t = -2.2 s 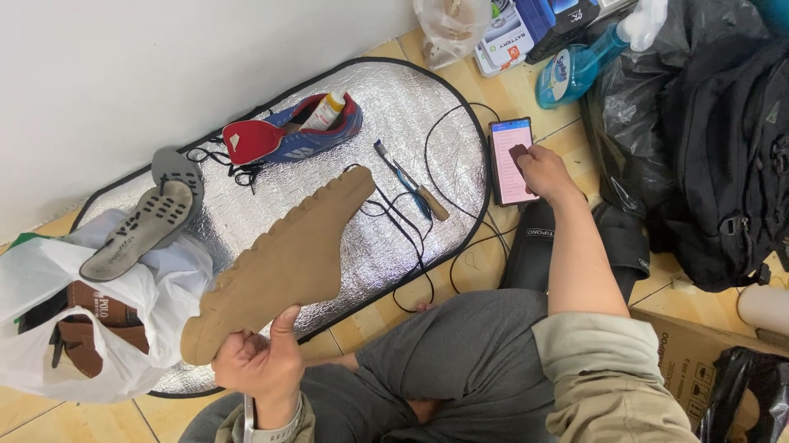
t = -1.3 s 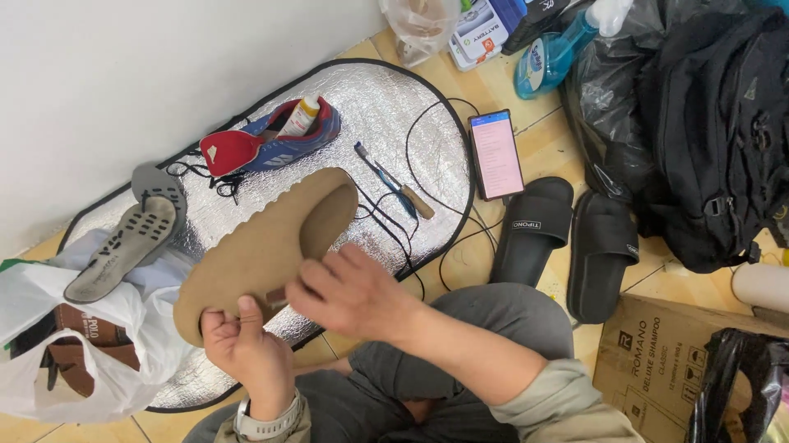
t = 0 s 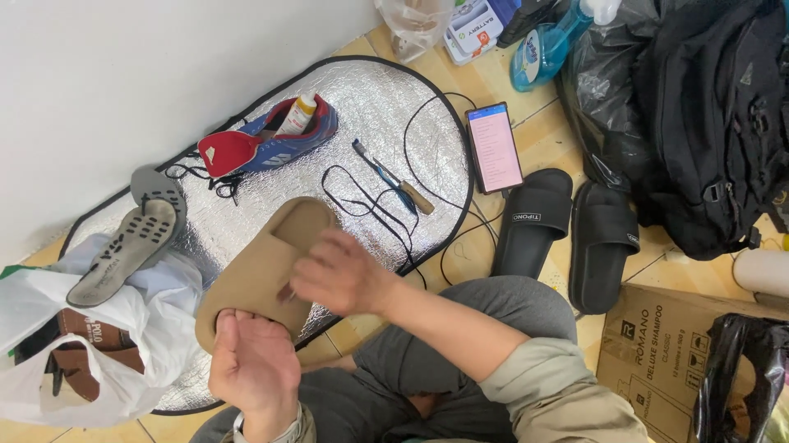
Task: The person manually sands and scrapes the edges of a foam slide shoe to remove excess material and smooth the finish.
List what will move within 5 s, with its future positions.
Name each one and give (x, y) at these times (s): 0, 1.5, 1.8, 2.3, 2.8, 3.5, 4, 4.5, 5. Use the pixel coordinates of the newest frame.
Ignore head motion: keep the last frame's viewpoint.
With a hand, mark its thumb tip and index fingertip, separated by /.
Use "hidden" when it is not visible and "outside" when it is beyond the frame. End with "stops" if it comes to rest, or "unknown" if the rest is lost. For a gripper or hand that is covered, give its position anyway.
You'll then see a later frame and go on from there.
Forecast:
tan foam slide shoe: (264, 272) (266, 276) (266, 276) (256, 264) (266, 266) (278, 265) (289, 274) (291, 278) (281, 272)
small brown sandpaper piece: (286, 293) (309, 237) (304, 237) (298, 250) (307, 261) hidden hidden hidden (318, 232)
left hand: (230, 323)/(243, 305) (262, 335)/(257, 289) (270, 333)/(262, 285) (259, 321)/(241, 292) (271, 309)/(260, 279) (261, 308)/(264, 282) (249, 309)/(266, 286) (245, 307)/(263, 286) (245, 305)/(256, 285)
right hand: (293, 276)/(296, 279) (296, 235)/(309, 233) (311, 232)/(312, 228) (309, 241)/(308, 247) (308, 249)/(314, 256) (320, 274)/(327, 269) (301, 303)/(320, 304) (315, 310)/(330, 313) (321, 257)/(326, 259)

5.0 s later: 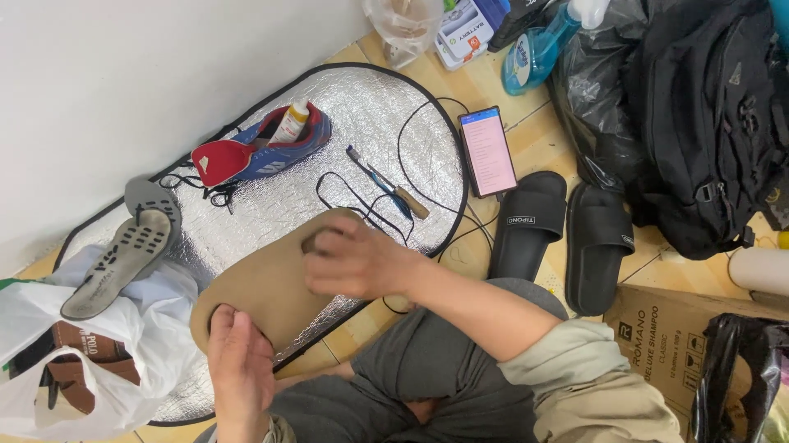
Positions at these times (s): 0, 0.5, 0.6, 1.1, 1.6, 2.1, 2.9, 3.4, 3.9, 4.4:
right hand: (312, 270)/(317, 271) (328, 245)/(331, 247) (327, 246)/(332, 249) (328, 246)/(331, 249) (327, 245)/(330, 248) (325, 245)/(330, 249) (326, 246)/(328, 249) (326, 250)/(328, 249) stops

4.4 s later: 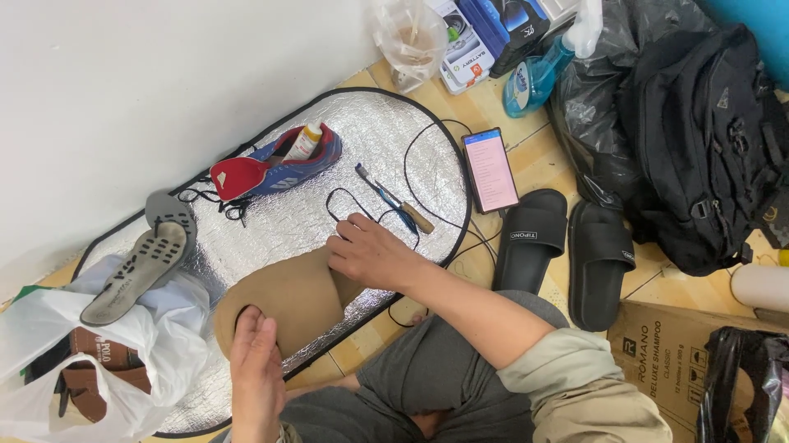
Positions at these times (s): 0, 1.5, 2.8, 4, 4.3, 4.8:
left hand: (266, 328)/(270, 305) (269, 328)/(270, 305) (300, 306)/(280, 290) stops

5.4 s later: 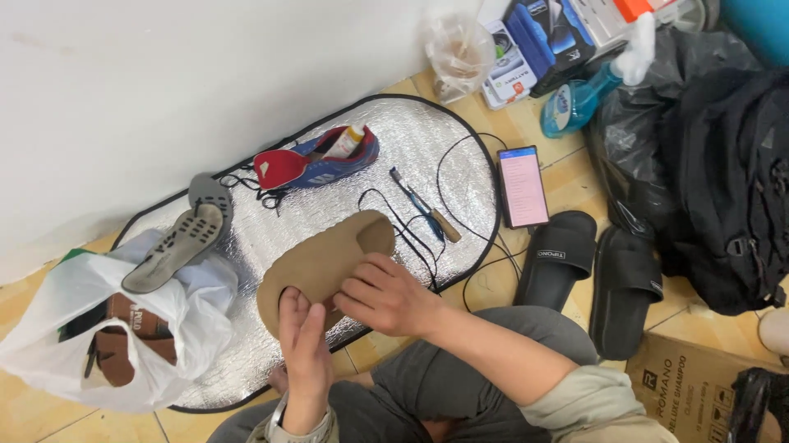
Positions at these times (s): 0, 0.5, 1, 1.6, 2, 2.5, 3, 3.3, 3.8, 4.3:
tan foam slide shoe: (323, 268) (301, 276) (315, 266) (334, 270) (337, 274) (339, 281) (335, 288) (330, 289) (335, 282) (336, 285)
small brown sandpaper piece: (332, 303) (315, 315) (328, 292) (362, 233) (374, 228) (366, 258) (379, 220) (360, 266) (383, 216) (362, 258)
left hand: (315, 314)/(306, 282) (315, 339)/(290, 290) (368, 347)/(320, 311) (366, 364)/(337, 323) (363, 372)/(319, 340) (357, 379)/(333, 339) (354, 383)/(333, 336) (354, 382)/(327, 330) (357, 369)/(335, 325) (364, 360)/(338, 317)
right hand: (343, 296)/(338, 291) (333, 299)/(325, 295) (341, 273)/(332, 273) (371, 227)/(362, 228) (380, 222)/(373, 223) (368, 253)/(365, 252) (384, 217)/(380, 217) (363, 267)/(360, 261) (381, 227)/(375, 224) (362, 260)/(359, 259)

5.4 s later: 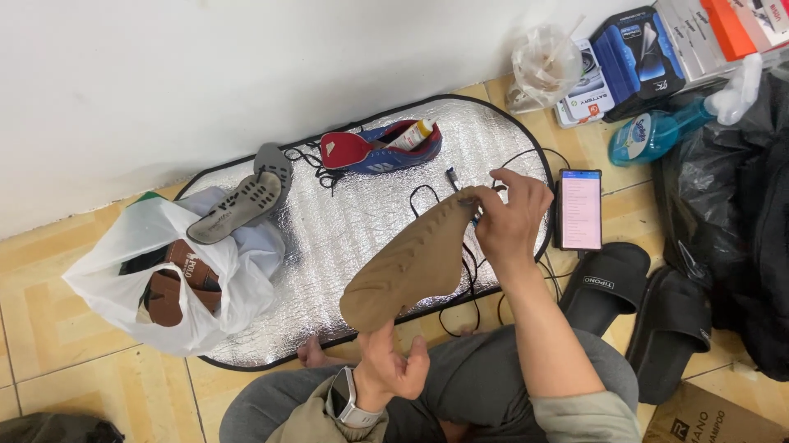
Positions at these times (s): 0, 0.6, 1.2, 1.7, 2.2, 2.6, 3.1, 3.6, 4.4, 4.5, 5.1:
tan foam slide shoe: (411, 263) (405, 263) (401, 261) (397, 262) (370, 253) (361, 258) (369, 253) stops
small brown sandpaper piece: (476, 212) (452, 236) (491, 189) (485, 209) (436, 252) (466, 224) (453, 214) (452, 206) stops
left hand: (417, 342)/(402, 297) (411, 345)/(400, 304) (397, 352)/(378, 307) (388, 355)/(370, 309) (370, 344)/(349, 310) (352, 346)/(324, 306) (364, 341)/(339, 298) (359, 333)/(337, 291) stops
right hand: (480, 201)/(469, 195) (466, 229)/(461, 222) (499, 189)/(497, 186) (475, 216)/(480, 214) (428, 255)/(430, 259) (440, 237)/(441, 238) (464, 217)/(456, 214) (473, 206)/(464, 202) (465, 207)/(458, 202) stops

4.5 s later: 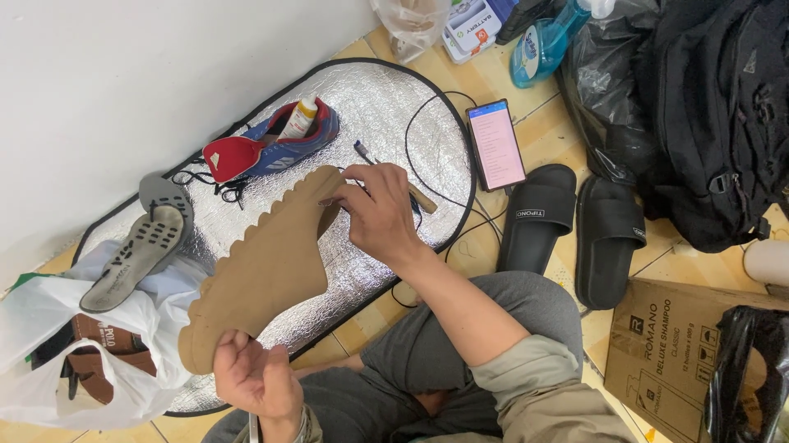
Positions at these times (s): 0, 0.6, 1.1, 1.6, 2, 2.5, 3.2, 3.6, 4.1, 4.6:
tan foam slide shoe: (263, 269) (264, 270) (265, 269) (266, 268) (266, 268) (267, 268) (266, 266) (266, 265) (274, 261) (292, 277)
small brown sandpaper piece: (330, 201) (329, 202) (329, 201) (329, 201) (328, 203) (327, 204) (326, 201) (325, 201) (405, 181) (453, 217)
left hand: (278, 356)/(242, 321) (279, 356)/(243, 323) (280, 353)/(245, 324) (280, 352)/(248, 321) (281, 352)/(247, 320) (280, 352)/(248, 322) (280, 347)/(248, 318) (280, 347)/(246, 316) (284, 328)/(255, 298) (299, 305)/(269, 284)
right hand: (346, 194)/(336, 193) (350, 197)/(336, 194) (347, 197)/(334, 194) (348, 198)/(332, 195) (347, 199)/(330, 196) (346, 199)/(332, 197) (347, 197)/(334, 194) (345, 195)/(328, 194) (401, 189)/(400, 185) (450, 222)/(454, 220)

